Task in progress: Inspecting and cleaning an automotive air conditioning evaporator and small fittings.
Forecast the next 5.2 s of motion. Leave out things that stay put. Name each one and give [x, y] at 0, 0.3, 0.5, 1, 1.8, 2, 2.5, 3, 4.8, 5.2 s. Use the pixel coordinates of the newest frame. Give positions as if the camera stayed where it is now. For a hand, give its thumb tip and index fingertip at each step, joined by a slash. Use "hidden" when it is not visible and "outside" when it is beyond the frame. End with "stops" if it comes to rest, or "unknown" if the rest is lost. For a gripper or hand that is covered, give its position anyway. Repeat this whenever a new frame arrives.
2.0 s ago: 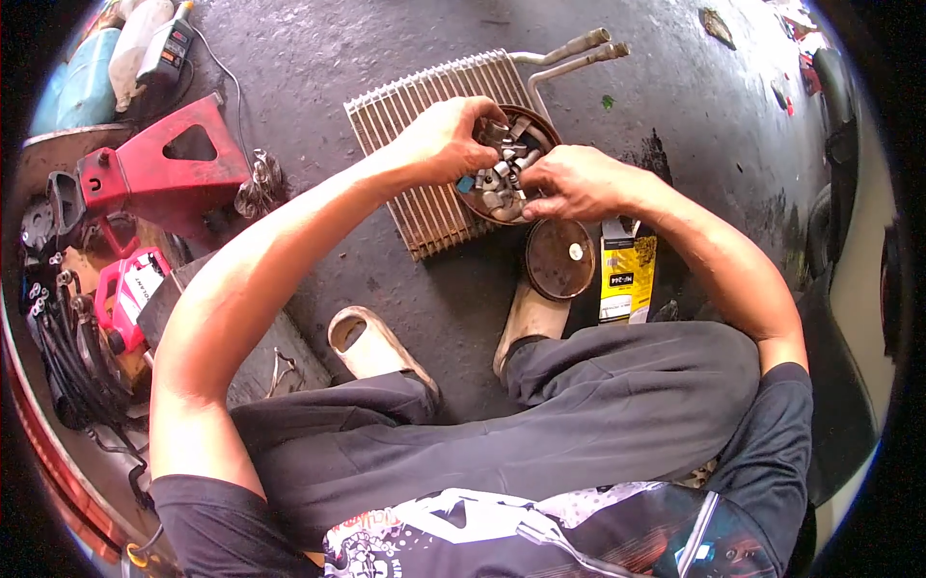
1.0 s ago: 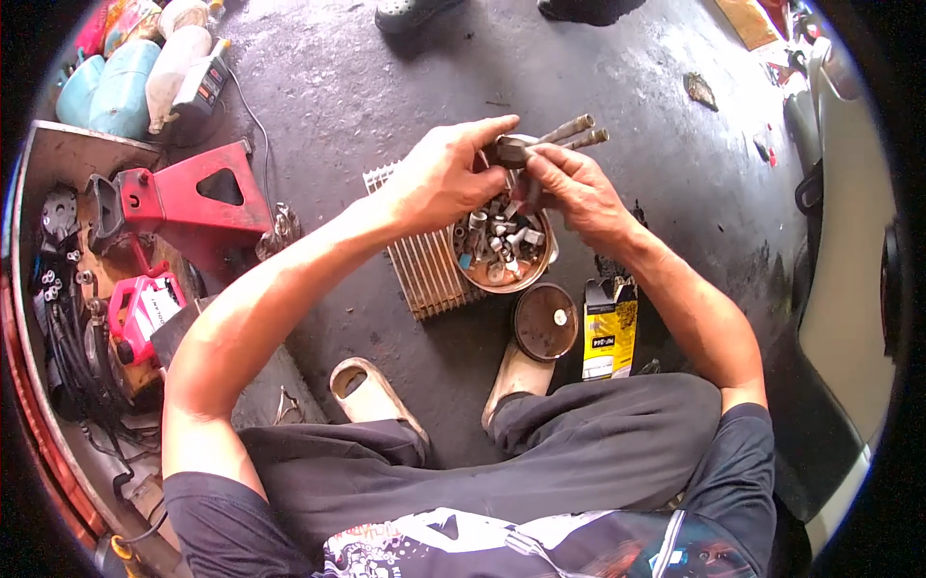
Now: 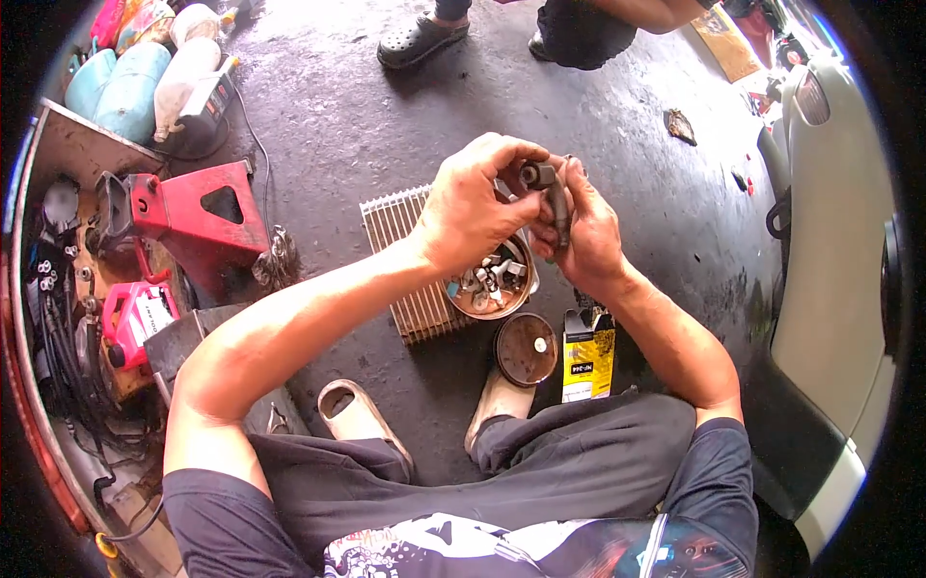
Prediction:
bent metal pipe fitting: [550, 188] [545, 198] [548, 191] [577, 193] [598, 166] [596, 165] [612, 143] [582, 155] [592, 154] [594, 153]
left hand: [535, 193]/[542, 151] [531, 205]/[546, 175] [530, 202]/[547, 163] [506, 209]/[515, 155] [417, 198]/[409, 171] [412, 197]/[409, 171] [414, 196]/[410, 173] [415, 195]/[408, 172] [414, 197]/[409, 182] [413, 198]/[410, 182]
right hand: [572, 160]/[531, 167] [566, 160]/[526, 189] [572, 156]/[524, 178] [581, 170]/[567, 185] [597, 163]/[594, 165] [595, 163]/[592, 161] [610, 142]/[604, 143] [579, 147]/[576, 148] [577, 151]/[590, 159] [576, 143]/[599, 166]

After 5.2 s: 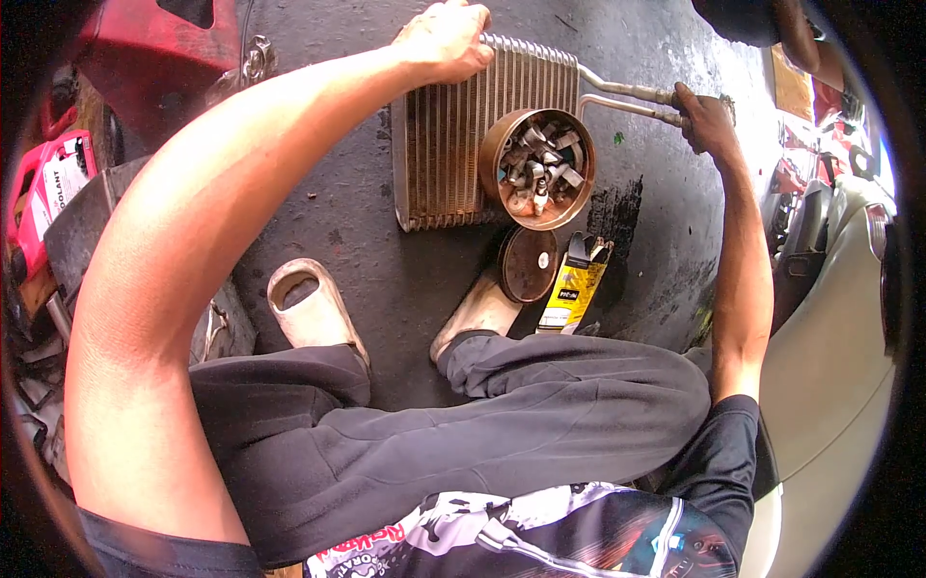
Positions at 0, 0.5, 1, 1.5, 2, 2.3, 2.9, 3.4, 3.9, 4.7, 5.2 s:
bent metal pipe fitting: [684, 104] [684, 102] [674, 103] [680, 105] [740, 119] [862, 177] hidden hidden hidden hidden hidden
left hand: [477, 45]/[474, 26] [483, 43]/[478, 19] [474, 53]/[472, 30] [474, 55]/[473, 33] [557, 37]/[561, 2] unknown
right hand: [675, 84]/[680, 117] [675, 91]/[672, 108] [672, 91]/[667, 102] [676, 93]/[671, 90] [753, 106]/[735, 91] [853, 136]/[844, 108] unknown

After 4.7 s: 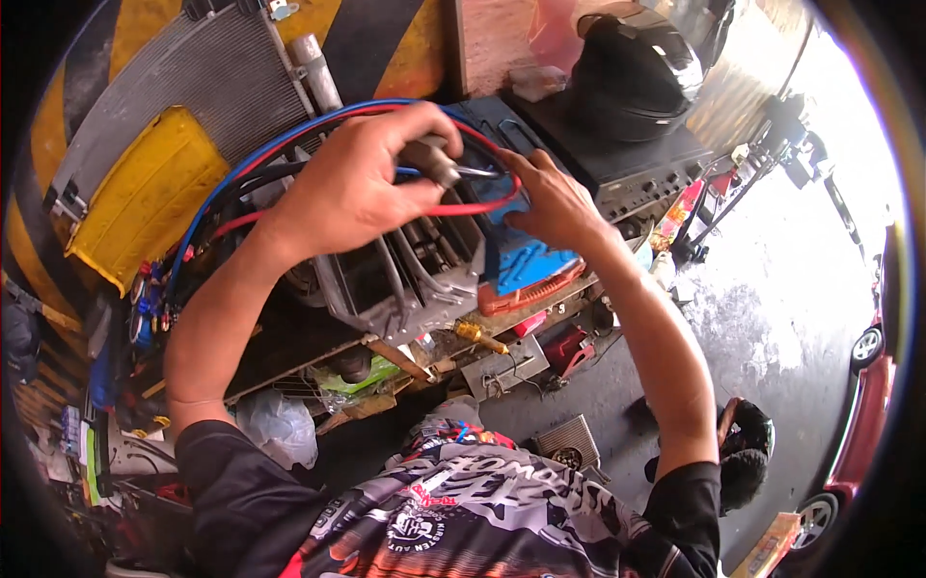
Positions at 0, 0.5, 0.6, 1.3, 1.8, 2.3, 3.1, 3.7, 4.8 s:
bent metal pipe fitting: [431, 159] [438, 89] [422, 79] [246, 256] [294, 309] [297, 294] [302, 287] [467, 363] [595, 450]
red and blue gauge hoses: [362, 116] [329, 99] [324, 97] [298, 84] stops
small black O-ring: hidden hidden hidden hidden hidden hidden hidden [534, 347] [605, 464]
left hand: [432, 179]/[444, 151] [428, 96]/[438, 77] [412, 92]/[415, 74] [259, 259]/[263, 237] [297, 316]/[309, 294] [300, 299]/[302, 280] [307, 296]/[305, 270] [473, 386]/[485, 354] [601, 464]/[605, 442]
right hand: [516, 208]/[513, 153] [463, 31]/[452, 21] [471, 74]/[460, 59] [344, 195]/[335, 196] [372, 205]/[371, 206] [373, 195]/[378, 193] [350, 194]/[345, 190] [533, 349]/[536, 335] [602, 472]/[609, 464]

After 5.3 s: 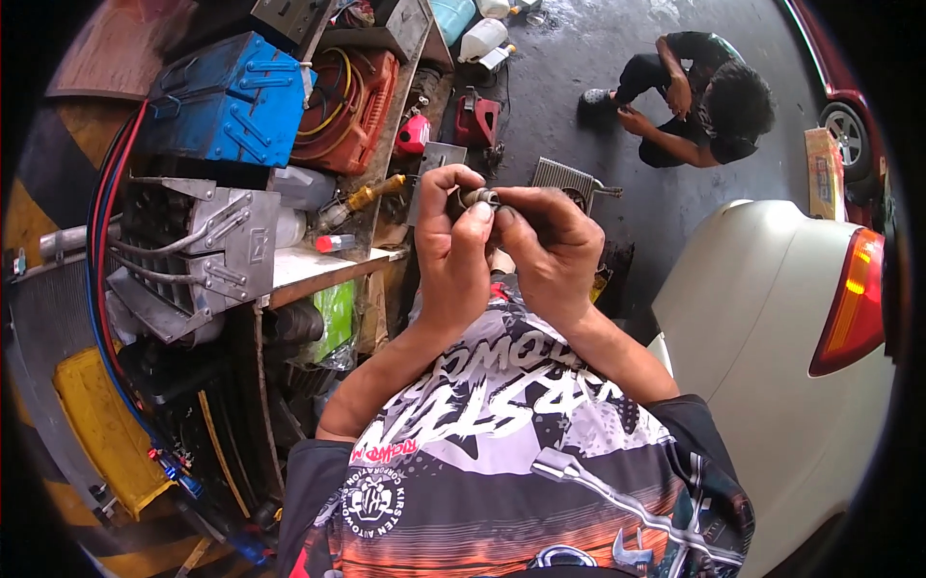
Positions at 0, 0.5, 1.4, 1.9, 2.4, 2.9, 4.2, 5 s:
bent metal pipe fitting: [475, 199] [522, 199] [552, 120] [553, 100] [558, 112] [566, 90] [585, 116] [584, 130]
small black O-ring: [495, 204] [529, 199] [557, 121] [557, 99] [563, 114] [576, 100] [598, 124] [599, 146]
left hand: [481, 205]/[478, 183] [513, 199]/[526, 179] [543, 100]/[554, 113] [549, 84]/[559, 101] [558, 96]/[563, 115] [564, 79]/[568, 83] [581, 106]/[588, 107] [578, 139]/[593, 111]
right hand: [503, 210]/[499, 191] [540, 207]/[539, 194] [566, 118]/[563, 121] [566, 96]/[569, 103] [572, 114]/[573, 120] [577, 103]/[585, 102] [591, 131]/[607, 123] [615, 146]/[606, 145]

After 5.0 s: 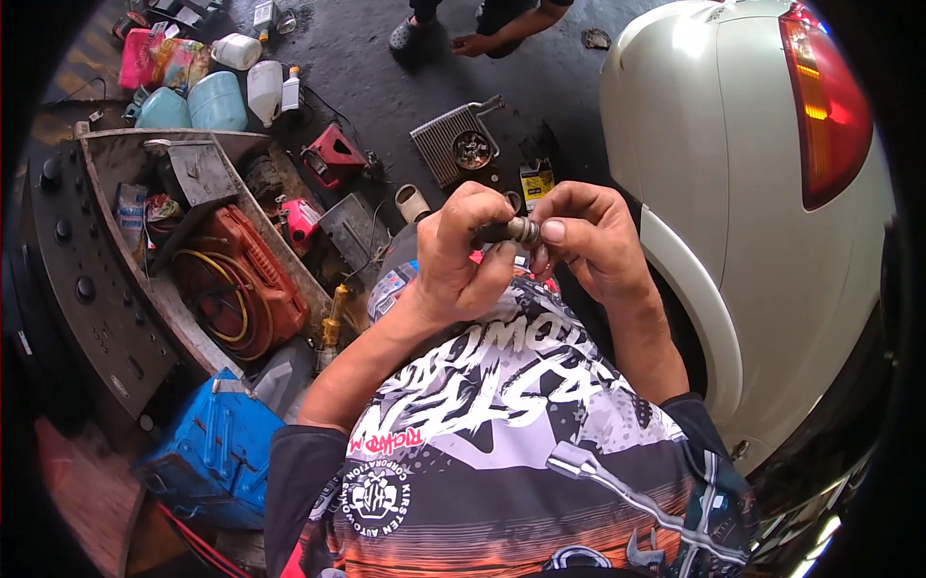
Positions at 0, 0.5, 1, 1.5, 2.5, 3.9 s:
small black O-ring: [532, 231] [536, 236] [531, 232] [532, 227] [507, 240] [503, 243]
left hand: [507, 241]/[503, 209] [515, 250]/[514, 224] [515, 247]/[516, 221] [515, 238]/[508, 212] [491, 228]/[507, 212] [488, 225]/[508, 216]
right hand: [550, 220]/[536, 217] [545, 233]/[535, 228] [536, 232]/[528, 230] [542, 227]/[535, 224] [525, 238]/[515, 204] [520, 249]/[510, 229]

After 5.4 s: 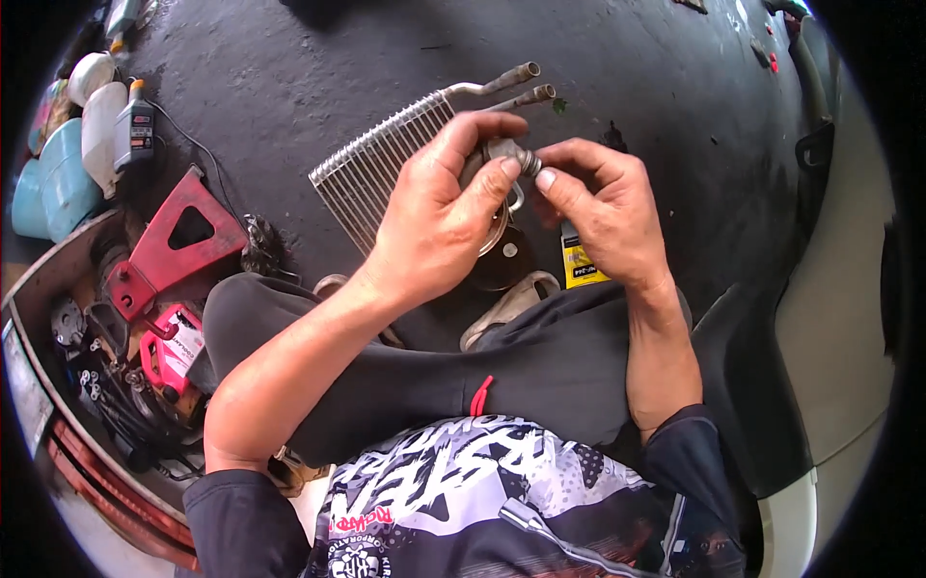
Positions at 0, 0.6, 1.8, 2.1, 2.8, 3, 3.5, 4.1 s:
bent metal pipe fitting: [509, 155] [478, 162] [504, 162] [507, 168] [498, 199] [502, 186] [485, 235] [488, 256]
small black O-ring: [531, 165] hidden [512, 163] [512, 168] [506, 203] [503, 213] [498, 239] [499, 267]
left hand: [518, 159]/[518, 128] [481, 170]/[486, 137] [484, 144]/[499, 148] [479, 147]/[492, 153] [494, 198]/[495, 191] [483, 173]/[485, 168] [481, 198]/[502, 209] [488, 229]/[507, 236]
right hand: [542, 175]/[531, 167] [496, 177]/[496, 175] [511, 177]/[508, 167] [519, 181]/[515, 176] [516, 211]/[520, 208] [517, 194]/[510, 200] [514, 233]/[501, 239] [518, 270]/[515, 255]

